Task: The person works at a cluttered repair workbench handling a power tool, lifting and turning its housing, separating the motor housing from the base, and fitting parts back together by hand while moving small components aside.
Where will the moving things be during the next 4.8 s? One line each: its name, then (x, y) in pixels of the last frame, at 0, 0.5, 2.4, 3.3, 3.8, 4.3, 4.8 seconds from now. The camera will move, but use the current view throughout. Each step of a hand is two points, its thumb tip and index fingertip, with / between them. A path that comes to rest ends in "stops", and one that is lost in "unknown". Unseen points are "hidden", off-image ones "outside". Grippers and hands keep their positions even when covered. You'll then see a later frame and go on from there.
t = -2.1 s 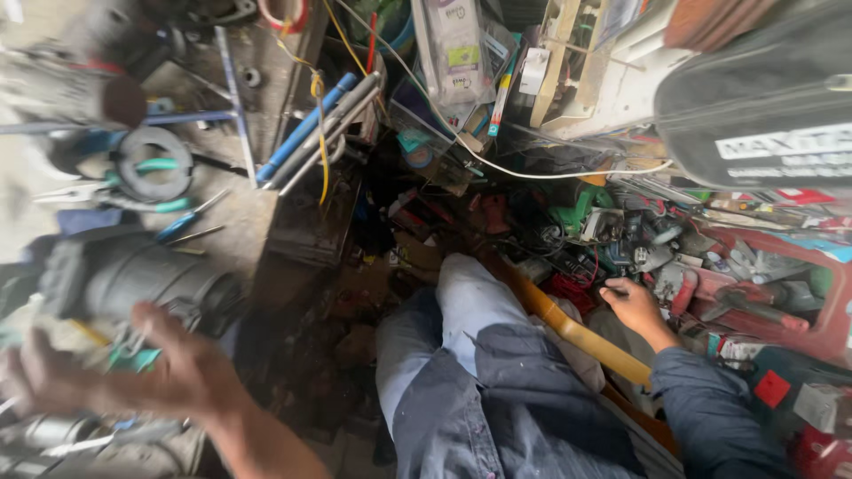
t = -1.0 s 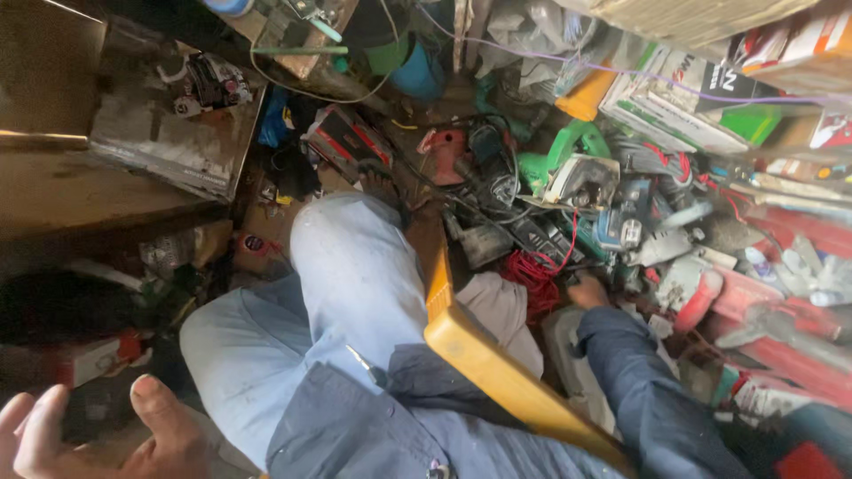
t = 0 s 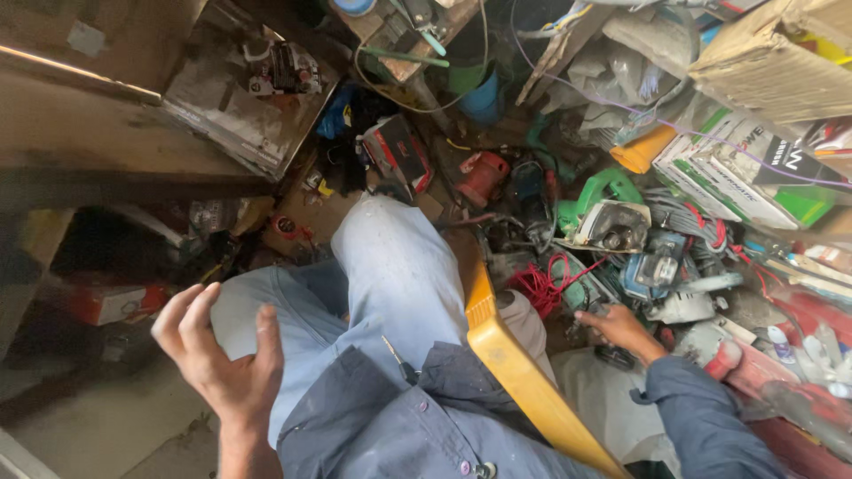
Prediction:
rotary hammer gearbox with barrel: (592, 306) (612, 316) outside outside outside outside outside
left hand: (265, 307)/(215, 288) (280, 289)/(240, 267) outside unknown
right hand: (563, 310)/(584, 326) (622, 330)/(627, 343) outside outside outside outside outside

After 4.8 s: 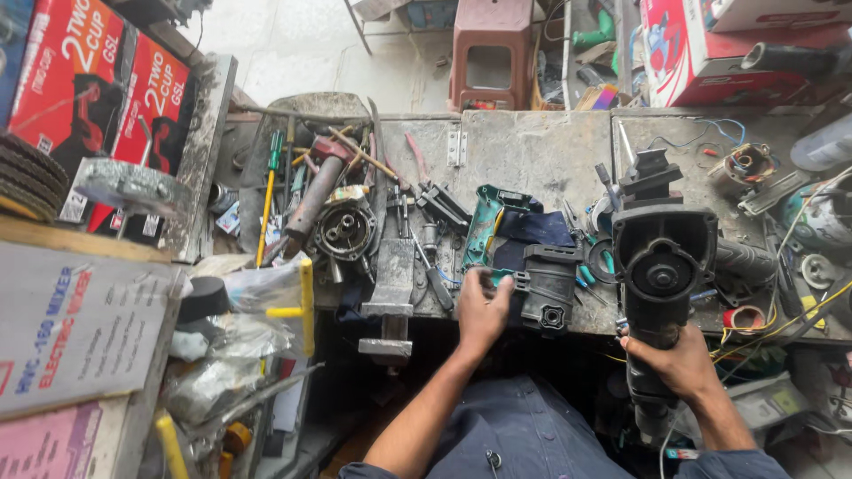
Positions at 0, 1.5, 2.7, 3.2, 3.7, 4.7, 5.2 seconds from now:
rotary hammer gearbox with barrel: (659, 286) (584, 269) (521, 289) (519, 319) (499, 284) (501, 258) (485, 267)
dark gray motor housing: (549, 287) (528, 295) (409, 302) (379, 335) (366, 357) (376, 365) (411, 352)
teal plastic handle shell: (485, 234) (464, 248) (339, 226) (307, 244) (296, 274) (298, 289) (331, 270)
left hand: (510, 279)/(490, 274) (481, 269)/(486, 272) (351, 261)/(356, 257) (316, 290)/(332, 293) (319, 320)/(336, 323) (316, 335)/(338, 339) (350, 313)/(357, 310)
right hand: (625, 343)/(629, 330) (577, 312)/(586, 301) (543, 337)/(547, 314) (631, 337)/(598, 289) (606, 277)/(577, 268) (563, 241)/(522, 246) (527, 235)/(498, 213)

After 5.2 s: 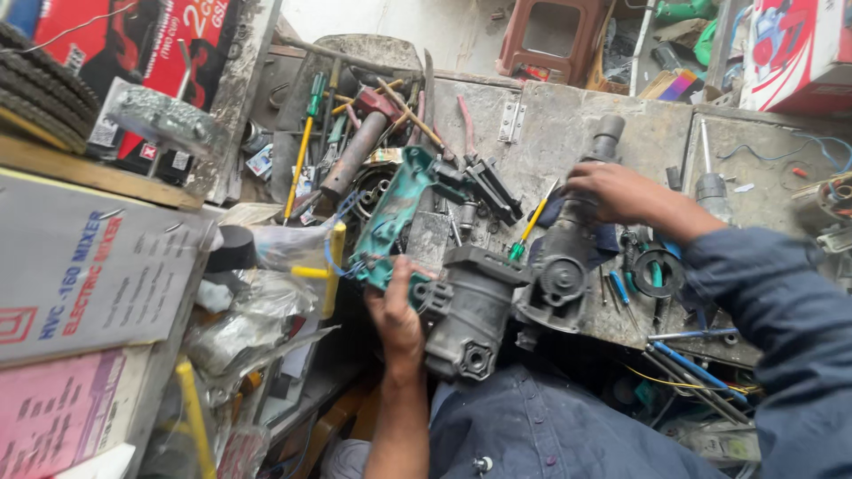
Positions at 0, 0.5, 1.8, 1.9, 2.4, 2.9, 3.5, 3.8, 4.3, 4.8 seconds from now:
rotary hammer gearbox with barrel: (570, 239) (596, 233) stops
dark gray motor housing: (473, 313) (555, 299) (625, 326) (622, 323) (630, 327) (628, 328) (585, 280) (587, 279) (586, 284) (593, 289)
teal plastic handle shell: (394, 216) (515, 198) (429, 186) (426, 182) (416, 197) (415, 212) stops
left hand: (401, 262)/(408, 260) (520, 254)/(522, 259) (427, 182)/(433, 200) (423, 187)/(423, 209) (413, 214)/(390, 226) (489, 277)/(457, 221) (578, 339)/(591, 232) (567, 338)/(607, 250) (560, 345)/(615, 257) (530, 308)/(580, 251)
right hand: (586, 214)/(560, 185) (572, 306)/(539, 293) (632, 332)/(626, 310) (635, 325)/(615, 319) (656, 330)/(632, 326) (651, 331)/(644, 306) (692, 283)/(647, 267) (618, 301)/(623, 276) (592, 316)/(607, 287) (576, 326)/(605, 284)

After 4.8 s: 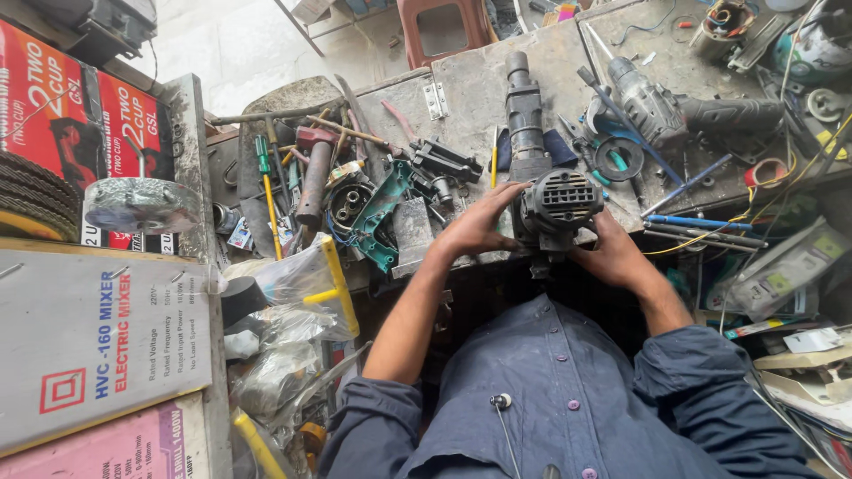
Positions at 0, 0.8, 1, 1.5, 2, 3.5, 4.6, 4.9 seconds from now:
dark gray motor housing: (562, 208) (566, 209) (569, 212) (576, 210) (565, 207) (532, 217) (536, 217) (541, 213)
gray metal bearing plate: hidden (747, 149) (747, 149) (747, 149) hidden (760, 166) (747, 118) (719, 169)
left hand: (518, 250)/(533, 180) (527, 255)/(533, 184) (528, 257)/(534, 188) (531, 254)/(539, 185) (531, 252)/(536, 182) (511, 252)/(513, 186) (509, 253)/(513, 189) (515, 260)/(515, 169)
right hand: (566, 248)/(571, 200) (578, 239)/(565, 215) (578, 243)/(566, 218) (586, 241)/(572, 221) (570, 238)/(562, 211) (730, 168)/(742, 159) (782, 142)/(800, 123) (768, 188)/(764, 179)

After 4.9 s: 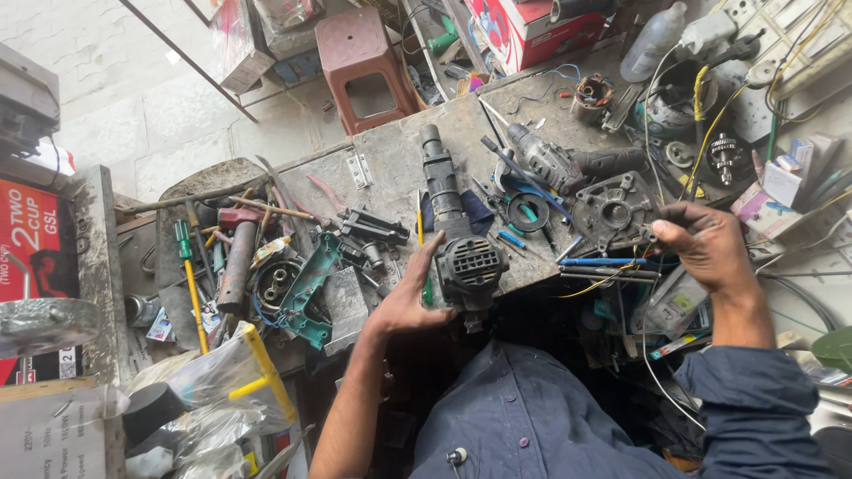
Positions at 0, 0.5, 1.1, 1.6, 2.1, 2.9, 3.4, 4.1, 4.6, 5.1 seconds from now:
dark gray motor housing: (471, 269) (448, 260) (376, 259) (378, 260) (374, 257) (448, 256) (468, 261) stops
gray metal bearing plate: (615, 213) (564, 256) (486, 265) (472, 268) (467, 273) hidden hidden hidden hidden hidden
left hand: (454, 317)/(442, 229) (464, 303)/(437, 227) (396, 295)/(371, 245) (396, 298)/(376, 249) (393, 297)/(371, 246) (458, 306)/(435, 224) (474, 314)/(454, 229) (452, 307)/(445, 250) stops
right hand: (656, 226)/(653, 217) (583, 276)/(586, 265) (502, 292)/(496, 294) (465, 311)/(465, 320) (469, 305)/(458, 233) (486, 321)/(492, 245) (484, 303)/(482, 253) (483, 300)/(477, 244) (490, 299)/(481, 244) (491, 301)/(479, 246)

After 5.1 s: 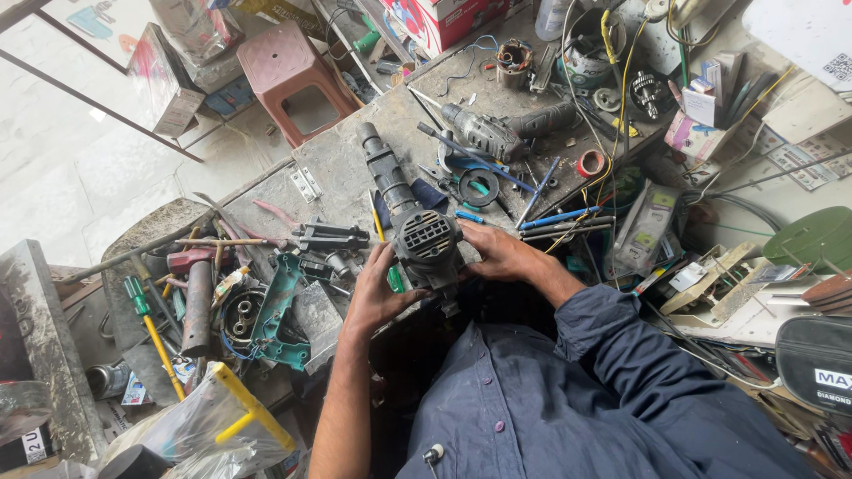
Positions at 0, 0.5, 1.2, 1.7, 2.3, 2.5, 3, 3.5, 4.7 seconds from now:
dark gray motor housing: (429, 245) (431, 248) (430, 247) (432, 246) (437, 247) (439, 245) (442, 243) (437, 251) (417, 277)
gray electric drill: (497, 136) (497, 136) (497, 136) (497, 136) (497, 136) (497, 136) (497, 136) (497, 136) (450, 200)
left hand: (428, 294)/(407, 241) (427, 296)/(406, 244) (429, 298)/(404, 245) (429, 296)/(401, 244) (424, 304)/(400, 243) (426, 302)/(401, 242) (426, 300)/(401, 241) (429, 308)/(400, 242) (421, 313)/(396, 253)
right hand: (464, 278)/(440, 227) (462, 280)/(440, 227) (463, 277)/(441, 224) (461, 279)/(442, 227) (461, 277)/(439, 240) (462, 275)/(443, 245) (466, 276)/(450, 246) (461, 280)/(443, 244) (483, 218)/(478, 183)

